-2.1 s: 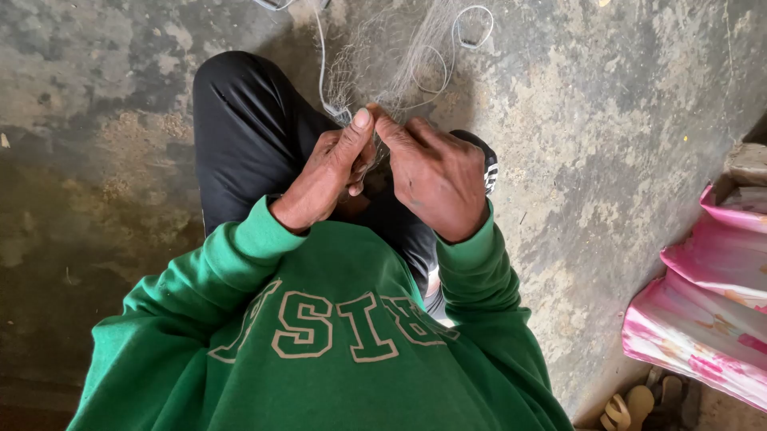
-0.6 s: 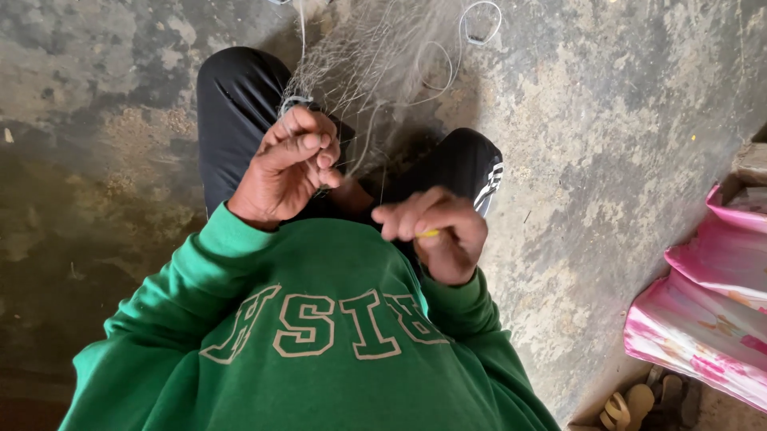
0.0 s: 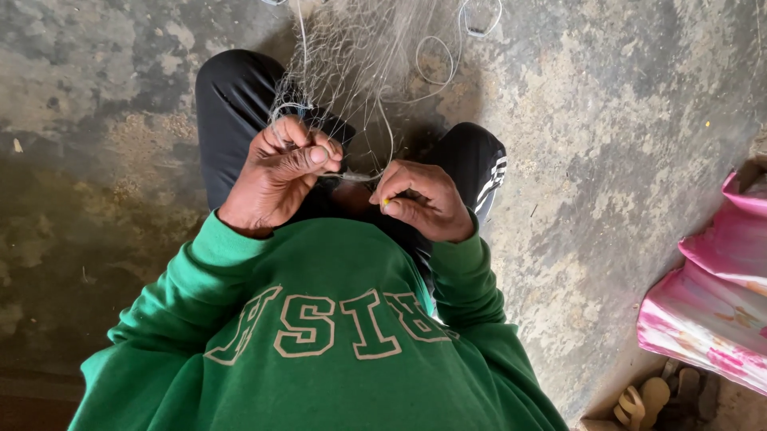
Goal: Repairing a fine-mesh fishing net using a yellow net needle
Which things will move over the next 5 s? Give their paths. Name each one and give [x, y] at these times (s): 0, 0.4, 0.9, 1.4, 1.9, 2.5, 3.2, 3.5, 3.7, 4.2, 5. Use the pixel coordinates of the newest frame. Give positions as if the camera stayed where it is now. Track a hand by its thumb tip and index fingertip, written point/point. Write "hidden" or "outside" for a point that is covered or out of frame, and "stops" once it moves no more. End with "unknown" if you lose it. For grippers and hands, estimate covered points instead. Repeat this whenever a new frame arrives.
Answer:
yellow net needle: [385, 201] [384, 201] [406, 179] [426, 156] [380, 184] [479, 143] [390, 199] [491, 249] [400, 314] [369, 160] [571, 190]
fine-mesh fishing net: [354, 74] [353, 75] [351, 77] [356, 80] [353, 75] [349, 71] [341, 64] [350, 63] [345, 64] [332, 77] [347, 78]
left hand: [325, 156]/[308, 149] [318, 149]/[308, 141] [305, 160]/[302, 148] [306, 174]/[313, 155] [313, 175]/[320, 152] [345, 183]/[325, 174] [367, 165]/[319, 157] [320, 144]/[316, 154] [317, 150]/[320, 138] [372, 216]/[331, 165] [355, 168]/[330, 161]
right hand: [383, 206]/[378, 205] [384, 203]/[375, 206] [403, 183]/[397, 176] [415, 154]/[406, 151] [384, 182]/[374, 176] [505, 143]/[485, 139] [381, 210]/[385, 219] [544, 282]/[505, 278] [395, 318]/[382, 302] [372, 151]/[360, 131] [581, 188]/[607, 173]

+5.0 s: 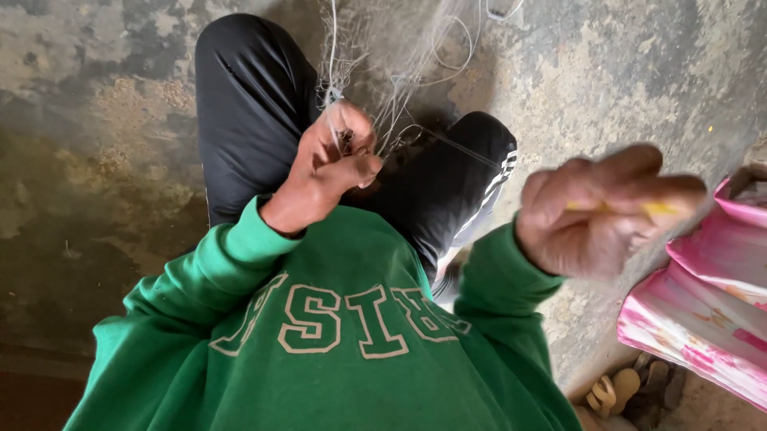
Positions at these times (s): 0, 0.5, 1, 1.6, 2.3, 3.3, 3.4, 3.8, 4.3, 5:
yellow net needle: [623, 207] [498, 129] [486, 205] [415, 162] [383, 174] [416, 299] [413, 296] [432, 308] [408, 306] [568, 281]
fine-mesh fishing net: [381, 60] [375, 66] [366, 68] [360, 71] [379, 66] [373, 65] [371, 66] [372, 64] [369, 68] [358, 72]
left hand: [380, 160]/[354, 151] [363, 162]/[347, 161] [383, 159]/[341, 156] [384, 200]/[337, 165] [361, 149]/[364, 169] [384, 156]/[353, 156] [383, 156]/[352, 156] [379, 164]/[367, 146] [372, 177]/[362, 149] [359, 176]/[340, 160]
right hand: [633, 206]/[672, 196] [456, 103]/[497, 126] [438, 178]/[455, 199] [404, 147]/[402, 142] [384, 175]/[383, 155] [422, 329]/[418, 337] [418, 321]/[411, 329] [439, 328]/[437, 337] [409, 310]/[399, 307] [581, 288]/[578, 275]

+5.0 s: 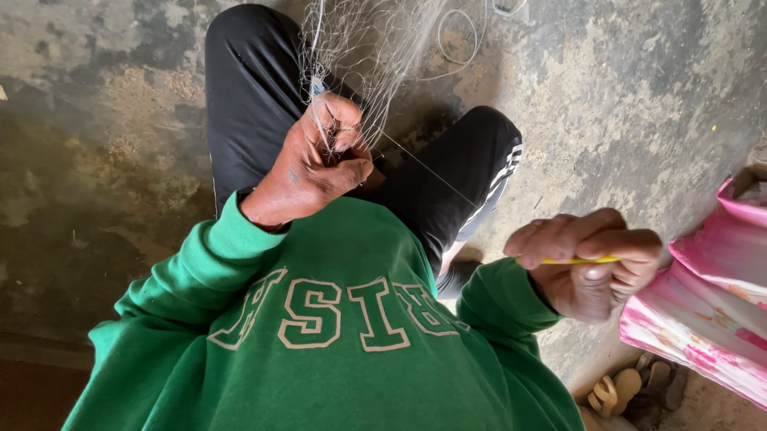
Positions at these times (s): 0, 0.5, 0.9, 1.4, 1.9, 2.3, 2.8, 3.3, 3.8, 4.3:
yellow net needle: [580, 260] [656, 204] [446, 117] [461, 133] [511, 53] [537, 77] [499, 105] [562, 170] [516, 179] [520, 186]
fine-mesh fishing net: [369, 54] [375, 53] [410, 30] [415, 16] [433, 13] [433, 8] [426, 4] [437, 38] [436, 36] [429, 38]
left hand: [369, 160]/[351, 142] [365, 162]/[343, 143] [364, 189]/[348, 167] [361, 182]/[363, 145] [375, 188]/[379, 157] [354, 170]/[369, 128] [318, 146]/[341, 107] [333, 139]/[342, 104] [336, 139]/[344, 101] [389, 127]/[379, 106]
right hand: [594, 266]/[590, 254] [673, 207]/[677, 200] [432, 99]/[436, 90] [458, 134]/[467, 130] [472, 55]/[464, 59] [523, 52]/[514, 68] [456, 99]/[452, 90] [525, 152]/[525, 136] [508, 152]/[495, 141] [508, 152]/[495, 152]

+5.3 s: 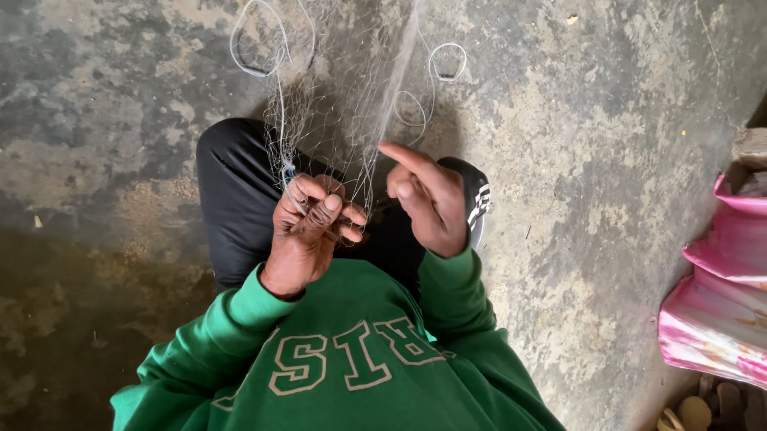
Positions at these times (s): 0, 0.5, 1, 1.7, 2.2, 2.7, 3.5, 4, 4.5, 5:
yellow net needle: [419, 195] [393, 180] [367, 177] [405, 180] [592, 272] [442, 201] [514, 266] [381, 233] [371, 213] [425, 307]
fine-mesh fishing net: [354, 105] [343, 100] [349, 104] [350, 107] [338, 108] [332, 103] [329, 106] [326, 106] [329, 111] [333, 105]
left hand: [332, 201]/[322, 203] [308, 189]/[301, 189] [321, 199]/[312, 197] [318, 195]/[308, 192] [337, 205]/[328, 197] [307, 190]/[297, 179] [289, 187]/[287, 163] [340, 216]/[306, 196] [349, 224]/[326, 210] [321, 185]/[327, 175]
right hand: [400, 184]/[381, 150] [401, 176]/[388, 174] [368, 176]/[355, 166] [399, 180]/[398, 172] [601, 279]/[579, 274] [447, 206]/[432, 204] [511, 270]/[490, 265] [378, 237]/[376, 242] [353, 215]/[361, 209] [413, 332]/[415, 335]

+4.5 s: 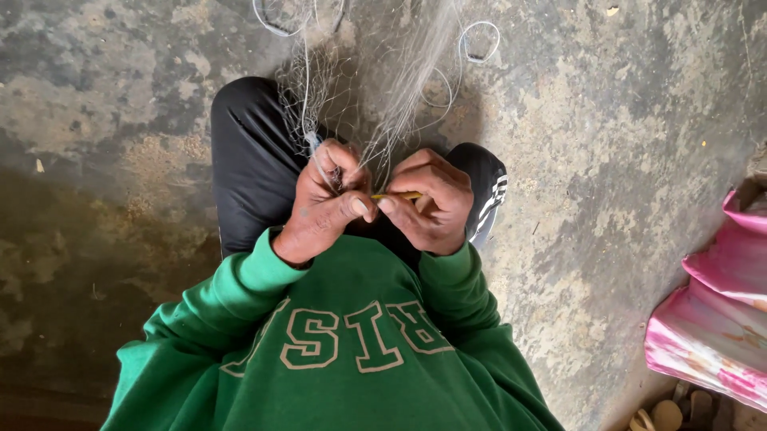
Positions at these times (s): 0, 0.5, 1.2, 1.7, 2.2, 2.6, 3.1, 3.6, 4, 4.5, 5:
yellow net needle: [398, 195] [451, 300] [365, 308] [367, 316] [365, 166] [379, 167] [571, 254] [407, 296] [367, 190] [398, 186] [391, 192]
fine-mesh fishing net: [366, 81] [369, 75] [360, 94] [360, 76] [359, 81] [361, 79] [358, 78] [344, 82] [351, 86] stops
left hand: [373, 204]/[349, 187] [346, 160]/[353, 150] [308, 159]/[335, 176] [331, 171]/[329, 163] [329, 167]/[348, 174] [316, 138]/[359, 170] [331, 140]/[326, 153] [298, 151]/[314, 160] [292, 160]/[324, 166] [363, 187]/[346, 172] [335, 183]/[330, 159]
right hand: [379, 196]/[387, 190] [437, 324]/[438, 328] [363, 309]/[352, 308] [372, 307]/[362, 295] [382, 168]/[357, 148] [366, 166]/[358, 153] [630, 277]/[619, 277] [403, 296]/[395, 300] [374, 193]/[357, 168] [403, 192]/[394, 192] [396, 184]/[391, 193]

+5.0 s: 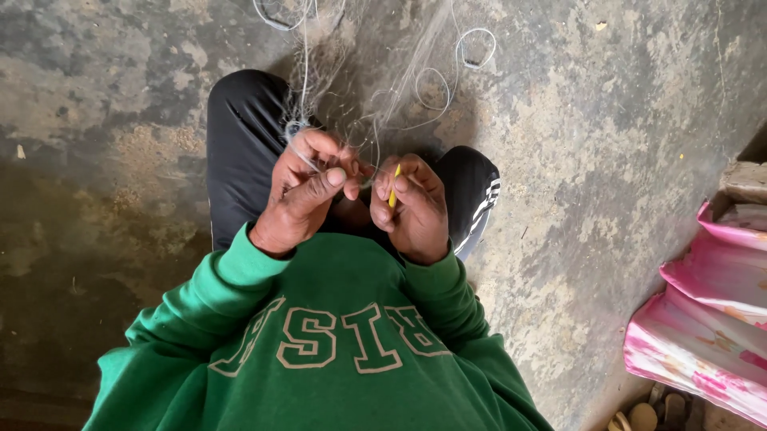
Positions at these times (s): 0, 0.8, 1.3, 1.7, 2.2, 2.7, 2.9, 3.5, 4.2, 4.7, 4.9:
yellow net needle: [394, 187] [488, 145] [539, 184] [380, 363] [378, 269] [376, 190] [486, 193] [435, 147] [455, 102] [462, 86] [462, 92]
fine-mesh fishing net: [362, 81] [344, 70] [352, 75] [356, 77] [353, 79] [363, 79] [368, 78] [349, 75] [339, 77] [335, 70] [335, 68]
left hand: [340, 176]/[336, 151] [296, 171]/[302, 146] [344, 181]/[326, 167] [384, 193]/[332, 167] [387, 215]/[353, 171] [351, 154]/[379, 180] [376, 179]/[365, 159] [337, 160]/[310, 139] [350, 161]/[331, 158] [345, 153]/[329, 156] [339, 154]/[319, 150]
right hand: [399, 179]/[394, 188] [522, 142]/[511, 132] [572, 182]/[569, 176] [392, 358]/[380, 353] [395, 169]/[368, 152] [373, 190]/[374, 182] [510, 213]/[498, 206] [421, 140]/[420, 140] [415, 83]/[430, 93] [420, 68]/[435, 87] [425, 74]/[436, 98]

